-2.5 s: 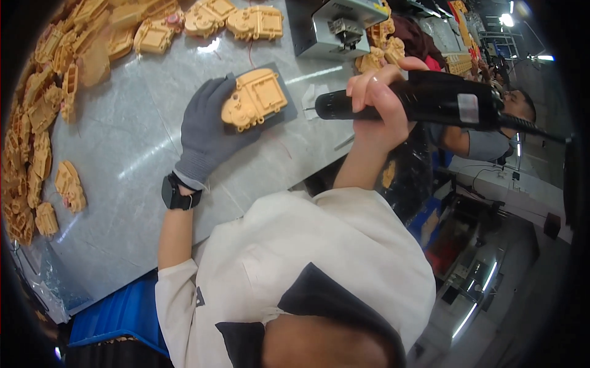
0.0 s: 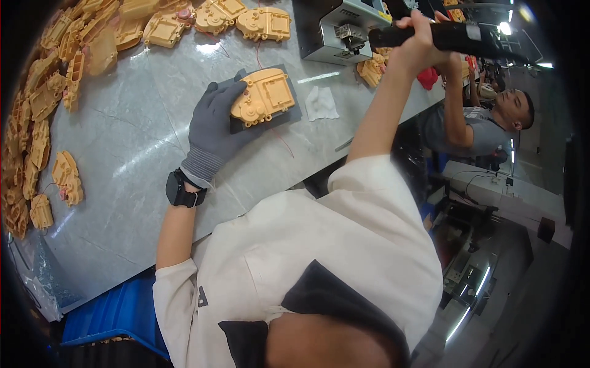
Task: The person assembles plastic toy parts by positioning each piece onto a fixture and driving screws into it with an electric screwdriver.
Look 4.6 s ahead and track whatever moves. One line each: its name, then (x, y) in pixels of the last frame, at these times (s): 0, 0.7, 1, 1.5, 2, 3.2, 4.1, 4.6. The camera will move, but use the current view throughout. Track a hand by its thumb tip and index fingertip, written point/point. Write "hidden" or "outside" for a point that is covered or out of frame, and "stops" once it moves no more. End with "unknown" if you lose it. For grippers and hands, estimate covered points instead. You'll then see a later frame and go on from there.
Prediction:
black electric screwdriver: (438, 37) (397, 128) (366, 106) (344, 106) (338, 105) (351, 109) (353, 100) (338, 89)
right hand: (416, 13)/(432, 14) (342, 118)/(381, 59) (285, 103)/(316, 58) (293, 94)/(339, 51) (273, 99)/(308, 61) (316, 94)/(351, 55) (316, 96)/(338, 49) (287, 87)/(305, 42)

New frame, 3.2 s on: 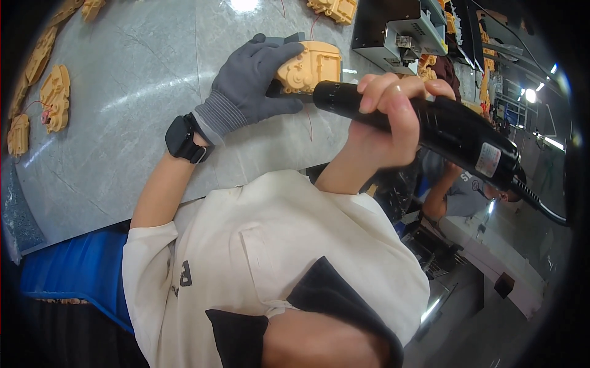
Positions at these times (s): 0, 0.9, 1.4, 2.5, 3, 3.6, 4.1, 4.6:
black electric screwdriver: (424, 121) (427, 114) (419, 99) (457, 170) (477, 186) (488, 181) (426, 116) (423, 118)
yellow plastic toy gearbox: (55, 98) (55, 98) (55, 98) (55, 98) (55, 98) (52, 95) (48, 71) (336, 62)
left hand: (292, 99)/(299, 48) (302, 94)/(300, 50) (302, 96)/(298, 49) (303, 42)/(288, 20) unknown
right hand: (402, 94)/(440, 75) (394, 94)/(431, 64) (372, 73)/(407, 43) (472, 165)/(486, 153) (487, 180)/(505, 165) (497, 183)/(524, 162) (415, 96)/(428, 87) (416, 102)/(426, 90)

